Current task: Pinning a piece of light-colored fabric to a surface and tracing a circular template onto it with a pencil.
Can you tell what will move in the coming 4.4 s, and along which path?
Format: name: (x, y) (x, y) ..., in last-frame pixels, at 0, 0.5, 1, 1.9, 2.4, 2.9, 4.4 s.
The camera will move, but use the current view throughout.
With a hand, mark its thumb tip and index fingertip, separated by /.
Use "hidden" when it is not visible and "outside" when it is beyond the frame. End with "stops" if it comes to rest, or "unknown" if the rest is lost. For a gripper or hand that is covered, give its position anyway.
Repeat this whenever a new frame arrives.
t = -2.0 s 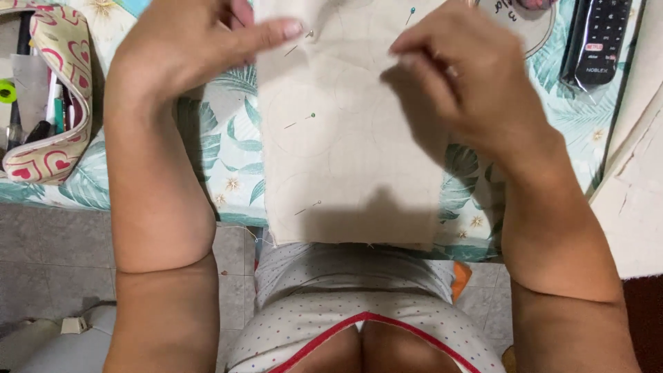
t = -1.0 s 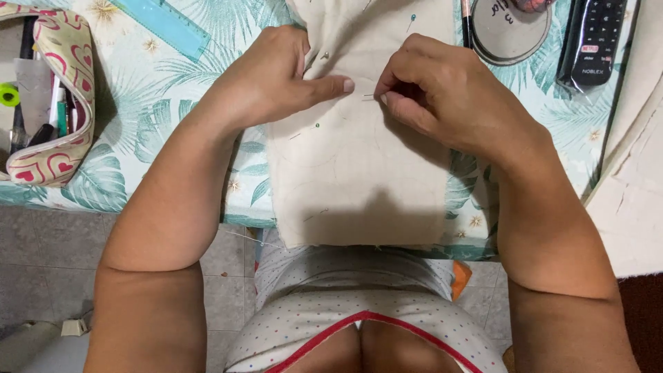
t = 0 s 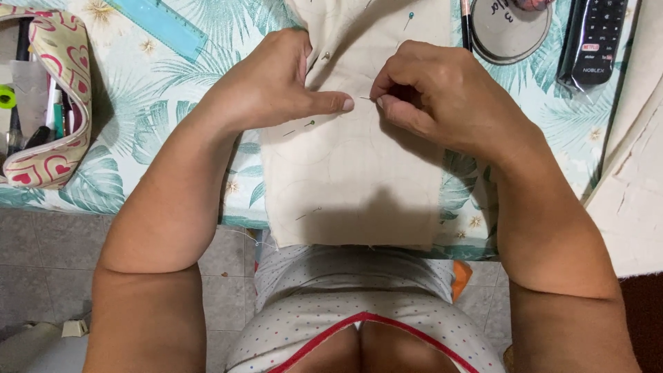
cream fabric piece: (354, 118) (356, 118) (355, 118) (355, 87) (354, 86) (342, 65) (358, 4)
sewing pin with gold head: (368, 98) (365, 95) (362, 96) (348, 52) (356, 57) (332, 3) outside
left hand: (350, 106)/(286, 74) (351, 105)/(285, 73) (349, 97)/(287, 78) (330, 15)/outside (321, 45)/(291, 8) (329, 58)/(311, 9) (342, 73)/(322, 52)
right hand: (384, 98)/(379, 99) (374, 94)/(368, 91) (369, 90)/(363, 87) unknown

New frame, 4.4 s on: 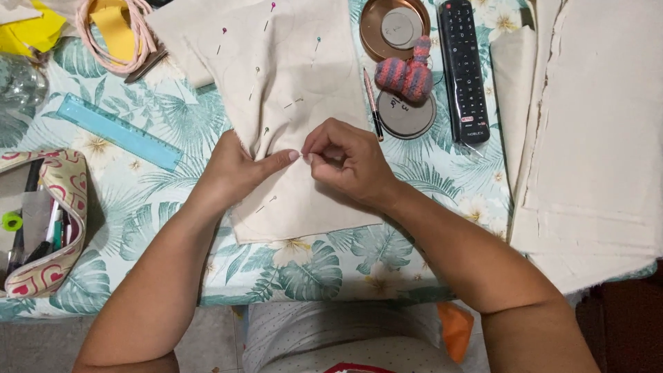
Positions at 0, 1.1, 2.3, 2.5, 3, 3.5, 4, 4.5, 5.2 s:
cream fabric piece: (295, 114) (293, 124) (290, 137) stops
thin silver sewing pin: (304, 155) (303, 150) (296, 167) (305, 155) (300, 155) (299, 161) (298, 166) (299, 163) (295, 172)
left hand: (291, 162)/(275, 148) (293, 155)/(283, 119) (289, 152)/(278, 113) stops
right hand: (313, 155)/(315, 156) (308, 146)/(316, 146) (297, 173)/(308, 177) (308, 158)/(320, 161) (302, 159)/(318, 163) (300, 162)/(315, 167) (297, 169)/(311, 172) (298, 164)/(313, 169) (295, 174)/(311, 180)

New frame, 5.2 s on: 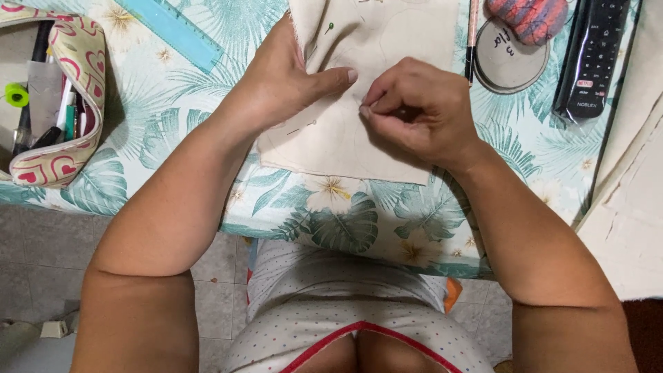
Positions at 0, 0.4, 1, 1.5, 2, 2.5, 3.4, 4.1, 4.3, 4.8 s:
thin silver sewing pin: (363, 103) (365, 96) (363, 97) (366, 95) (368, 85) stops
left hand: (357, 72)/(353, 16) (358, 73)/(350, 13) (356, 70)/(349, 18) (356, 71)/(346, 20) (356, 78)/(342, 19) (350, 75)/(338, 22) (362, 76)/(345, 20) (359, 79)/(351, 8) (361, 78)/(349, 17) (358, 77)/(351, 15)
right hand: (361, 106)/(381, 117) (363, 101)/(381, 112) (361, 102)/(378, 112) (364, 102)/(380, 113) (374, 91)/(386, 95) (389, 85)/(398, 81) (379, 83)/(395, 83) (372, 85)/(390, 90) stops

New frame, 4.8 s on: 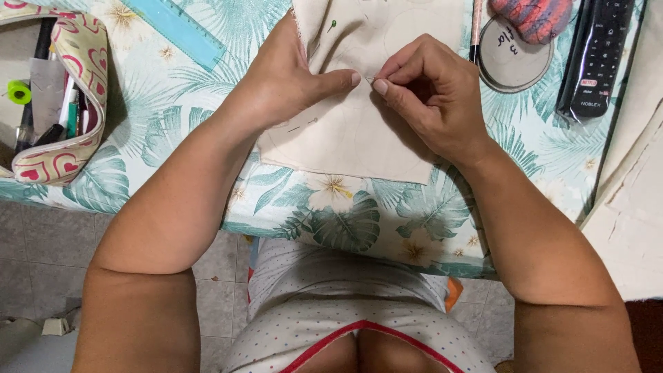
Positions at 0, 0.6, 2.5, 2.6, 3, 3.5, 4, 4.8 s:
cream fabric piece: (365, 54) (363, 57) (358, 57) (362, 50) (362, 14) (351, 24) (356, 31) (357, 22)
left hand: (361, 75)/(354, 13) (359, 82)/(362, 28) (332, 49)/(346, 46) (332, 43)/(352, 29) (372, 55)/outside (367, 51)/(348, 13) (366, 62)/outside (364, 59)/outside
right hand: (377, 83)/(392, 88) (391, 57)/(390, 62) unknown

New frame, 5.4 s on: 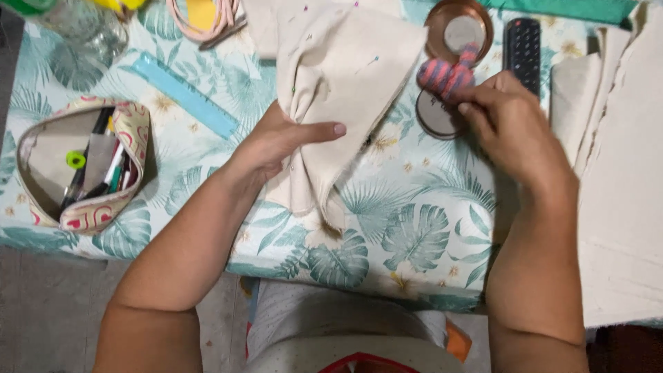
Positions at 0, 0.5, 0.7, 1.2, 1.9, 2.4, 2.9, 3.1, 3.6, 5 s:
cream fabric piece: (337, 106) (332, 113) (337, 115) (336, 119) (351, 106) (344, 109) (341, 110) (341, 111) stops
sewing pin with dark head: hidden hidden (375, 117) (367, 128) (364, 134) (363, 136) (362, 137) (362, 137) (361, 138) (366, 130)
left hand: (344, 130)/(325, 78) (349, 130)/(340, 85) (353, 132)/(352, 124) (354, 138)/(348, 100) (387, 138)/(335, 99) (363, 153)/(336, 113) (355, 157)/(338, 122) (355, 158)/(338, 123) (359, 155)/(338, 115) (365, 148)/(341, 101)
right hand: (470, 113)/(456, 99) (475, 76)/(467, 71) (392, 118)/(384, 106) (373, 124)/(382, 121) (375, 130)/(372, 132) (370, 132)/(370, 142) (362, 134)/(365, 144) (361, 135)/(366, 145) (365, 131)/(370, 144) (364, 126)/(367, 125)

